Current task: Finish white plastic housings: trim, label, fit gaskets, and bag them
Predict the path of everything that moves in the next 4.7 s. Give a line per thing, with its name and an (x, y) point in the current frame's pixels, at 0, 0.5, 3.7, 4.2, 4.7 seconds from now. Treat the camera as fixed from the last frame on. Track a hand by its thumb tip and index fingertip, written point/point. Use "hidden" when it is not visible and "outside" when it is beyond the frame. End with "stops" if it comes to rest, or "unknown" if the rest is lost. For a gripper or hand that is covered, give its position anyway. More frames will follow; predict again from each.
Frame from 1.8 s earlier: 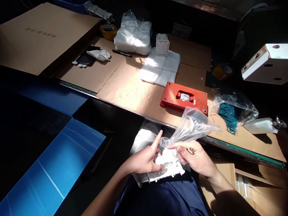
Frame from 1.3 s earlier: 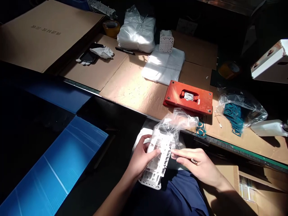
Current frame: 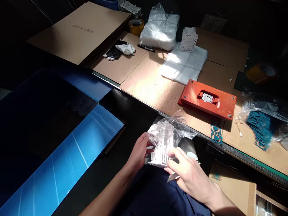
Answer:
clear plastic bag: (170, 132) (158, 132) hidden hidden hidden
slim utility knife: (174, 176) (182, 148) (270, 103) (270, 101) (271, 99)
left hand: (152, 133)/(154, 136) (147, 132)/(151, 131) unknown
right hand: (171, 169)/(170, 172) (164, 149)/(168, 146) (262, 93)/(258, 95) unknown

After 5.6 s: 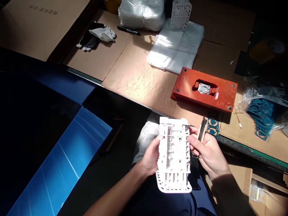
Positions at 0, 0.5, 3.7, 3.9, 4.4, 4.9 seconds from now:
white plastic housing: (174, 155) (177, 147) (143, 132) (153, 135) (167, 142) (170, 145)
slim utility knife: (201, 133) (200, 135) (192, 136) (196, 136) (198, 142) (185, 141)
left hand: (162, 135)/(179, 140) (179, 167)/(175, 130) (132, 141)/(147, 124) (133, 123)/(156, 119) (149, 122)/(171, 123) (157, 124)/(176, 128)
right hand: (187, 136)/(184, 131) (188, 136)/(181, 132) (201, 144)/(196, 133) (204, 139)/(198, 140) (192, 154)/(175, 151) (177, 197)/(163, 169)

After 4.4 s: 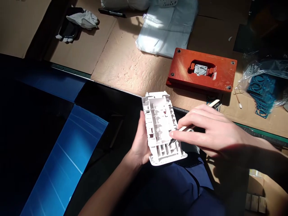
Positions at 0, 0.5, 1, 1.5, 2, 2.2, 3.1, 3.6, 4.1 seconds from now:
white plastic housing: (162, 128) (166, 131) (167, 131) (146, 117) (135, 116) (133, 117) (131, 118) (129, 118) (126, 114)
slim utility knife: (194, 124) (182, 125) (183, 124) (201, 112) (186, 129) (184, 128) (185, 131) (181, 132) (176, 141)
left hand: (144, 111)/(167, 110) (152, 113)/(173, 114) (154, 114)/(172, 116) (141, 108)/(145, 107) (144, 118)/(135, 105) (141, 121)/(133, 105) (142, 124)/(132, 105) (138, 124)/(130, 108) (135, 117)/(130, 104)
right hand: (188, 137)/(171, 136) (176, 180)/(161, 155) (176, 176)/(165, 154) (192, 115)/(189, 108) (173, 133)/(174, 117) (171, 134)/(172, 117) (173, 135)/(174, 122) (167, 143)/(172, 122) (172, 145)/(169, 134)

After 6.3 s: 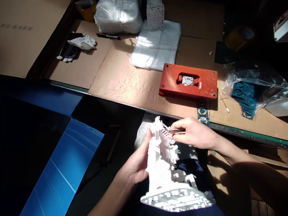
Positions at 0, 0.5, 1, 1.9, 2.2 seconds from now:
white plastic housing: (166, 167) (159, 153) (160, 156) (160, 141) (160, 137)
slim utility knife: (176, 131) (222, 125) (258, 117) outside outside
cotton swab: (225, 106) (225, 106) (225, 106) outside outside
left hand: (152, 129)/(167, 140) (151, 128)/(167, 131) (152, 131)/(173, 133) unknown
right hand: (171, 137)/(170, 139) (208, 125)/(213, 136) (244, 113)/(241, 119) outside outside

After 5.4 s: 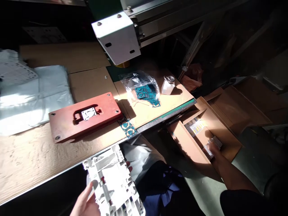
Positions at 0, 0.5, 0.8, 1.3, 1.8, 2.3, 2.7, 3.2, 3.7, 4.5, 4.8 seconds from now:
white plastic housing: hidden (117, 206) (116, 199) (114, 201) (113, 205) (112, 203) (115, 212) (125, 213) (125, 213) (126, 214) (129, 212)
slim utility knife: hidden hidden hidden (133, 163) (129, 167) (125, 175) (130, 188) (141, 196) (140, 197) (139, 197) (143, 197)
silver plate with yellow marks: hidden hidden hidden (117, 189) (118, 186) (110, 197) (113, 205) (124, 207) (124, 209) (125, 210) (128, 209)

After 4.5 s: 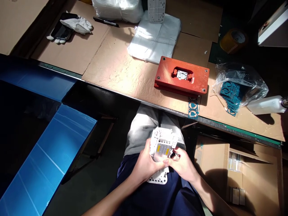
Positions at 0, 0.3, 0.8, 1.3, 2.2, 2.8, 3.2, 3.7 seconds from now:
white plastic housing: (162, 155) (162, 155) (161, 160) (158, 156) (156, 156) (160, 160) (158, 157) (161, 161)
slim utility knife: (176, 155) (175, 158) (178, 161) (174, 157) (176, 152) (178, 165) (175, 159) (181, 167)
silver plate with yellow marks: (162, 152) (162, 154) (162, 157) (159, 151) (157, 152) (159, 159) (158, 155) (160, 161)
left hand: (171, 164)/(159, 142) (170, 166)/(160, 144) (170, 169)/(159, 143) (168, 165)/(158, 142) (164, 166)/(156, 142) (167, 164)/(158, 143) (166, 159)/(158, 140) (167, 168)/(160, 148)
right hand: (163, 159)/(162, 148) (163, 161)/(164, 155) (162, 163)/(162, 153) (161, 159)/(159, 147) (161, 153)/(161, 147) (166, 161)/(163, 154) (165, 156)/(164, 153) (167, 161)/(165, 158)

